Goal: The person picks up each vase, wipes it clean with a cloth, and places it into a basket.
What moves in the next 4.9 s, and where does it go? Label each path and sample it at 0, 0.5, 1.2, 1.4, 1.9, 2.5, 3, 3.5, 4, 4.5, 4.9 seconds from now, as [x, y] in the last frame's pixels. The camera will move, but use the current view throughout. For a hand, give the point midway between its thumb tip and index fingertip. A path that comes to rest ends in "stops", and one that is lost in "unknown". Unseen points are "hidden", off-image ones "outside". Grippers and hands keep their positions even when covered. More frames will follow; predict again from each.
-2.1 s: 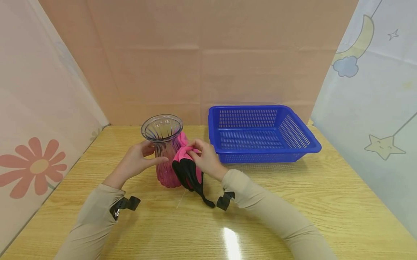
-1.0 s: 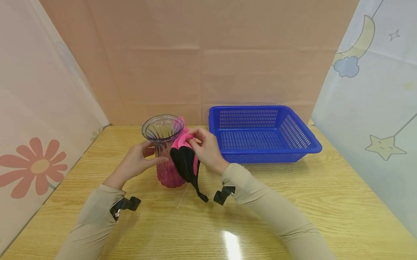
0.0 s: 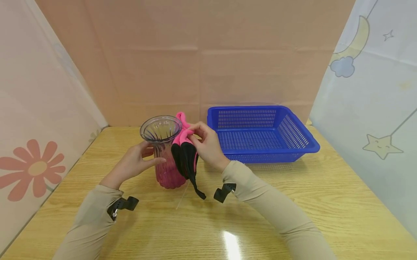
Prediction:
pink and black cloth: [186, 151] [185, 151] [184, 157] [184, 158] [185, 162] [187, 167] [187, 169] [187, 167] [184, 159] [185, 155] [186, 150]
right hand: [189, 134] [189, 134] [185, 140] [184, 142] [185, 147] [187, 151] [188, 153] [187, 150] [185, 143] [186, 139] [190, 133]

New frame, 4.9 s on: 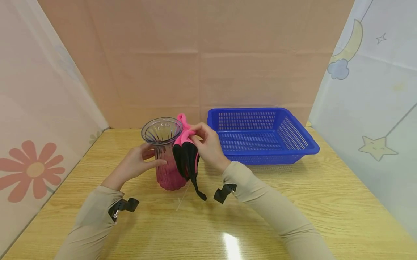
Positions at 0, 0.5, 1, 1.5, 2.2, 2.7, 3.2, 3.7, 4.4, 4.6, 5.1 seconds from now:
pink and black cloth: [186, 152] [187, 147] [186, 155] [185, 162] [188, 169] [189, 171] [187, 168] [184, 159] [187, 152] [188, 150] [188, 146]
right hand: [191, 134] [192, 131] [188, 138] [185, 146] [188, 154] [189, 156] [188, 151] [186, 142] [192, 135] [193, 134] [194, 130]

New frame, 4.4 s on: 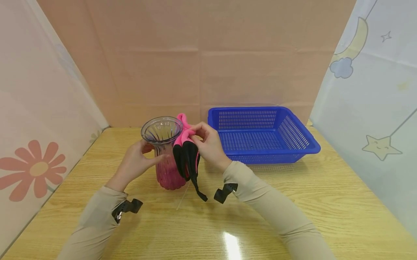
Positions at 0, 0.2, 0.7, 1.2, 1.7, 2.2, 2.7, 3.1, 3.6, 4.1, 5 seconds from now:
pink and black cloth: [187, 151] [187, 149] [187, 145] [187, 153] [185, 160] [186, 164] [188, 168] [188, 169] [188, 169] [187, 164] [185, 157]
right hand: [192, 134] [193, 133] [193, 129] [190, 136] [186, 143] [185, 148] [187, 151] [188, 152] [188, 152] [188, 149] [188, 140]

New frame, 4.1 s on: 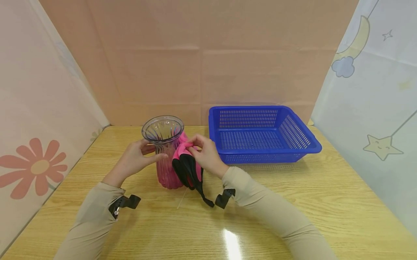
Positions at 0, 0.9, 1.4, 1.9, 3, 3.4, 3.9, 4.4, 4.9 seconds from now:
pink and black cloth: [188, 163] [187, 155] [188, 150] [187, 150] [186, 159] [187, 165] [190, 169] [190, 170] [188, 164]
right hand: [189, 147] [189, 139] [193, 133] [192, 132] [187, 143] [189, 148] [191, 154] [191, 155] [189, 148]

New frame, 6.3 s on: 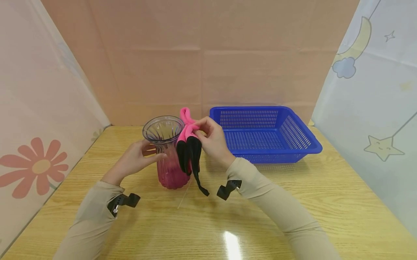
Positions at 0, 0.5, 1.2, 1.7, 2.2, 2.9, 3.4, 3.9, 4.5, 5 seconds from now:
pink and black cloth: [189, 145] [189, 145] [187, 156] [187, 159] [188, 164] [189, 168] [190, 169] [188, 166] [186, 158] [188, 149]
right hand: [196, 129] [195, 129] [190, 139] [188, 143] [189, 148] [190, 151] [190, 153] [189, 150] [188, 142] [194, 132]

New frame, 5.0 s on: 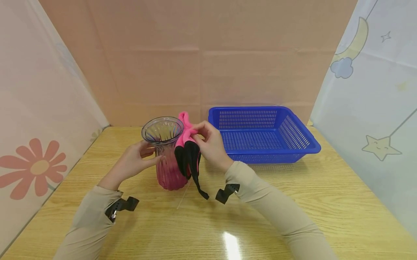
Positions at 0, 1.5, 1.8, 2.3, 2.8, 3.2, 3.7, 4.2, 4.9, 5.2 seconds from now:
pink and black cloth: [188, 149] [185, 162] [187, 167] [189, 170] [190, 171] [188, 168] [186, 160] [188, 149] [188, 151] [188, 156]
right hand: [194, 133] [187, 146] [188, 150] [190, 155] [191, 156] [189, 151] [188, 143] [194, 132] [193, 134] [190, 139]

